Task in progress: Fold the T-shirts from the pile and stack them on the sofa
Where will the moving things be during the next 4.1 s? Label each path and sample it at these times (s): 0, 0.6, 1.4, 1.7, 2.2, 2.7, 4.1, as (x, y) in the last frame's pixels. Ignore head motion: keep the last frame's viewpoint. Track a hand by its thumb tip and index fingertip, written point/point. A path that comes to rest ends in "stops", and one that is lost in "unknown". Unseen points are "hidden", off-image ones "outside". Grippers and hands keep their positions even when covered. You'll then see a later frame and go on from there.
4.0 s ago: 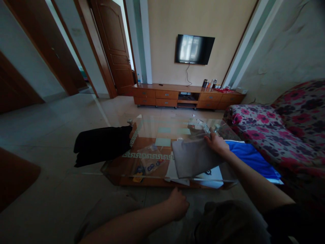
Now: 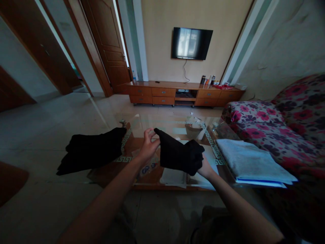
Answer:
black T-shirt with patterned chest: (180, 155) (182, 154) (187, 147) (178, 150) (180, 153) (180, 154) (164, 145)
left hand: (161, 138)/(157, 131) (179, 169)/(177, 151) (174, 154)/(171, 155) (170, 160)/(164, 145) (169, 159)/(172, 148) (168, 160)/(170, 155) (150, 126)/(154, 122)

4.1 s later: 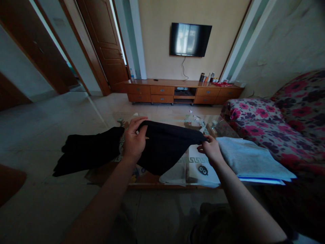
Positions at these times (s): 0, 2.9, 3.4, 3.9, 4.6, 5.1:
black T-shirt with patterned chest: (162, 144) (167, 150) (158, 157) (161, 156) (174, 162) (168, 166)
left hand: (147, 125)/(150, 121) (129, 132)/(123, 125) (172, 160)/(174, 151) (151, 132)/(155, 131) (153, 153)/(153, 134) (163, 169)/(178, 149)

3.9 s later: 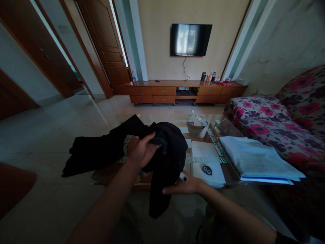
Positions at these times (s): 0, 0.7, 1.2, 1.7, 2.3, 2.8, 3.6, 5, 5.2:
black T-shirt with patterned chest: (165, 156) (178, 162) (172, 166) stops
left hand: (156, 132)/(159, 132) (157, 153)/(157, 134) (167, 169)/(182, 149) (166, 173)/(181, 163) stops
right hand: (167, 192)/(165, 169) (193, 147)/(190, 147) (178, 171)/(170, 166) (179, 177)/(168, 174) stops

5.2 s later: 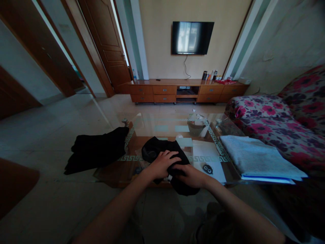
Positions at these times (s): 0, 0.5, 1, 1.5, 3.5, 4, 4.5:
black T-shirt with patterned chest: (172, 165) (175, 165) (177, 165) (175, 160) (179, 207) (179, 203) (181, 197)
left hand: (166, 170)/(182, 162) (165, 153)/(166, 142) (162, 151)/(162, 138) (156, 150)/(155, 142) (44, 150)/(67, 135) (65, 125)/(74, 132) (75, 126)/(83, 136)
right hand: (178, 178)/(169, 171) (186, 176)/(180, 151) (191, 162)/(189, 156) (200, 146)/(200, 150) (324, 121)/(291, 130) outside/(320, 127) (317, 134)/(298, 144)

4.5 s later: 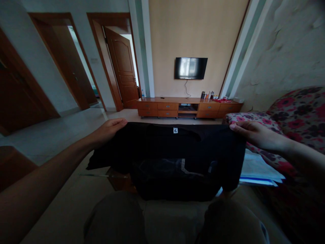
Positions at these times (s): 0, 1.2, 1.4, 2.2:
left hand: (129, 123)/(127, 130) (139, 131)/(138, 135) (141, 129)/(139, 134) (141, 122)/(137, 133)
right hand: (232, 127)/(232, 134) (220, 136)/(220, 139) (218, 133)/(218, 139) (221, 123)/(228, 135)

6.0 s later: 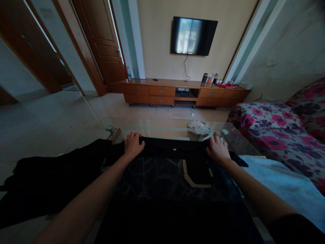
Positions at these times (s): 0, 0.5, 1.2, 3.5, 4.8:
black T-shirt with patterned chest: (174, 188) (172, 185) (172, 185) (171, 194) (171, 197)
left hand: (144, 142)/(141, 138) (157, 148)/(157, 140) (154, 169)/(153, 157) (111, 171)/(105, 168) (122, 183)/(131, 155)
right hand: (207, 148)/(209, 143) (190, 148)/(190, 141) (191, 167)/(193, 157) (194, 181)/(197, 167) unknown

